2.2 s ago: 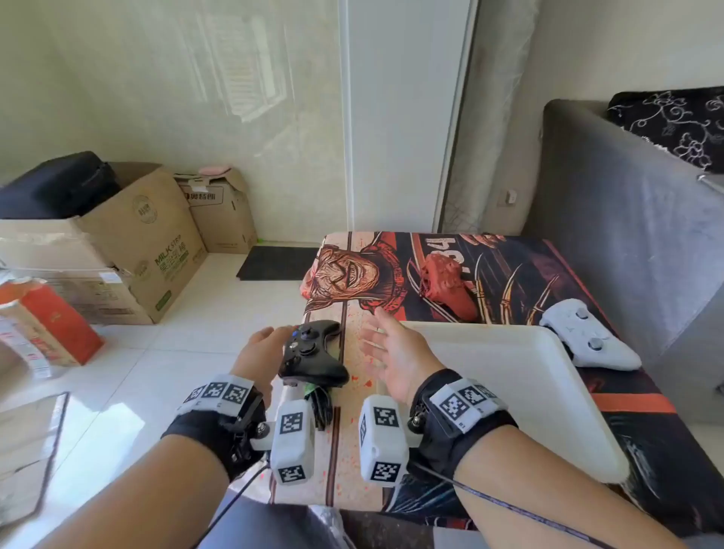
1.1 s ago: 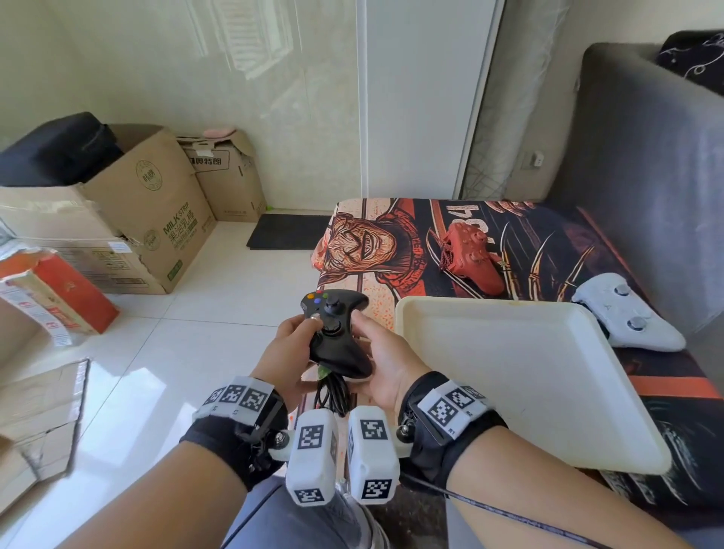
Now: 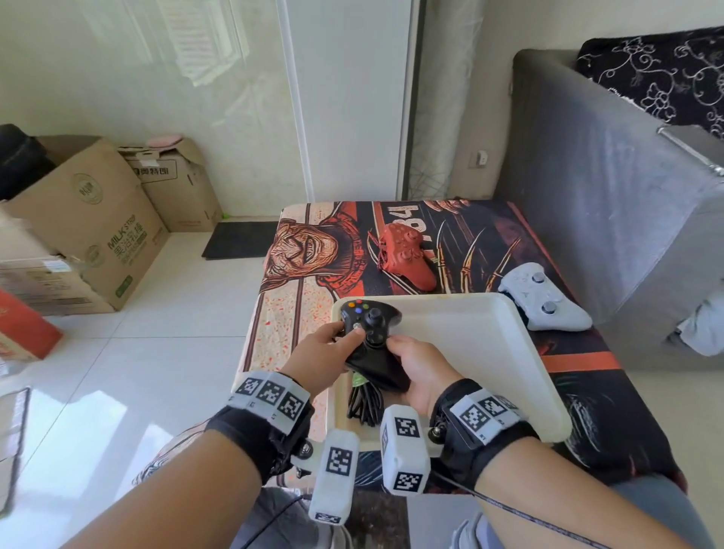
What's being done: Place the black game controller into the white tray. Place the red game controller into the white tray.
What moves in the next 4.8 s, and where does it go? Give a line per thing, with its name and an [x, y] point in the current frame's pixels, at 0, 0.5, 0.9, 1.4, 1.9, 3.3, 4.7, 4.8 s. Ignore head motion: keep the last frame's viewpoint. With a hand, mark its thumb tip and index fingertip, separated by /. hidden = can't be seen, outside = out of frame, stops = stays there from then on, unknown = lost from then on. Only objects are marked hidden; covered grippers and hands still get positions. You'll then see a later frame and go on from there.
black game controller: [372, 340] [375, 345] [339, 328] stops
red game controller: [405, 255] [405, 255] [405, 255] [405, 255] [408, 252] [447, 314] [454, 357] [454, 357]
left hand: [360, 325]/[351, 321] [369, 332]/[346, 330] [373, 280]/[353, 275] [390, 216]/[370, 227] [404, 234]/[390, 250] [447, 303]/[414, 299] [477, 296]/[461, 292] [501, 285]/[484, 288]
right hand: [384, 341]/[368, 338] [389, 345]/[379, 335] [416, 284]/[408, 292] [436, 225]/[433, 239] [415, 229]/[411, 248] [457, 297]/[450, 295] [483, 307]/[478, 302] [504, 295]/[499, 289]

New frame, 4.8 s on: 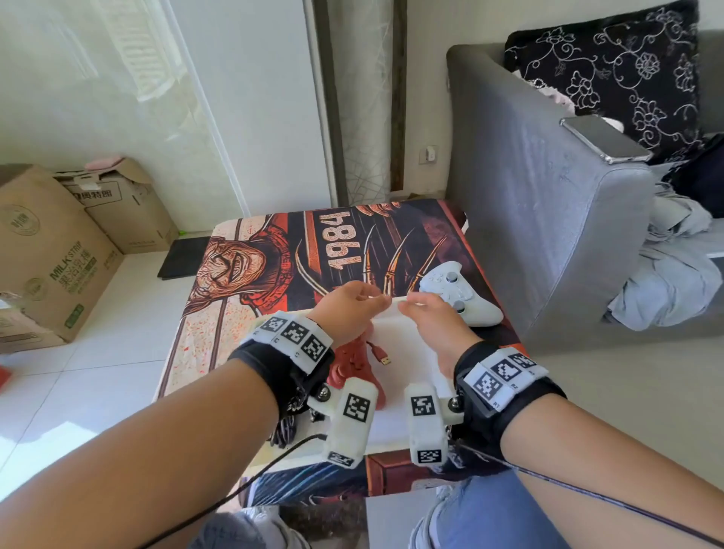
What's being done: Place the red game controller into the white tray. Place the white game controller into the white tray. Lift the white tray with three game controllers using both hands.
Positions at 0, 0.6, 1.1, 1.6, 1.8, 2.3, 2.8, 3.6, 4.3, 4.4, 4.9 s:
black game controller: [263, 345] [263, 345] [263, 345] [263, 345] [263, 345] [263, 345] [263, 345] [263, 345] [263, 345] [293, 354] [273, 317]
red game controller: [354, 362] [354, 362] [354, 362] [354, 362] [354, 362] [354, 362] [354, 362] [354, 362] [354, 362] [345, 361] [320, 319]
white game controller: [459, 294] [459, 294] [459, 296] [441, 290] [423, 299] [398, 341] [398, 351] [401, 351] [401, 351] [403, 351] [379, 312]
white tray: [371, 379] [371, 379] [371, 379] [371, 379] [371, 379] [371, 379] [371, 379] [371, 379] [371, 379] [344, 379] [321, 338]
left hand: [390, 294]/[382, 296] [452, 277]/[449, 293] [448, 284]/[443, 292] [432, 289]/[422, 284] [418, 294]/[406, 291] [384, 337]/[386, 338] [383, 341]/[379, 355] [268, 299]/[271, 292] [243, 363]/[260, 377] [246, 363]/[257, 370] [223, 312]/[236, 326]
right hand: [401, 301]/[403, 295] [475, 282]/[480, 285] [477, 281]/[467, 286] [458, 286]/[454, 279] [441, 296]/[437, 289] [408, 341]/[410, 337] [410, 351]/[406, 354] [426, 313]/[416, 327] [428, 335]/[439, 353] [432, 338]/[437, 350] [409, 302]/[412, 310]

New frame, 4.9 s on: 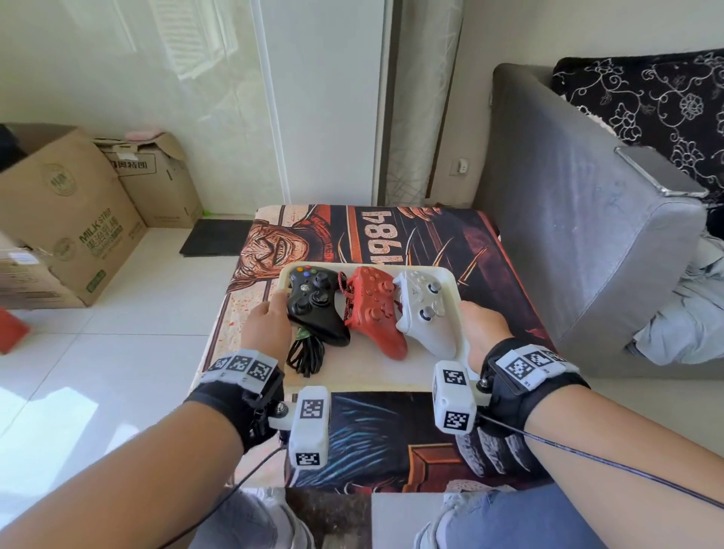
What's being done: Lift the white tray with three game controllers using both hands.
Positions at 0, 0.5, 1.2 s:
black game controller: [316, 303] [276, 238] [273, 227]
red game controller: [374, 310] [328, 242] [316, 229]
white game controller: [428, 310] [373, 247] [355, 233]
white tray: [369, 329] [327, 261] [316, 246]
left hand: [283, 291]/[289, 306] [243, 229]/[249, 245] [244, 228]/[253, 235]
right hand: [461, 305]/[458, 313] [403, 237]/[403, 252] [383, 216]/[382, 239]

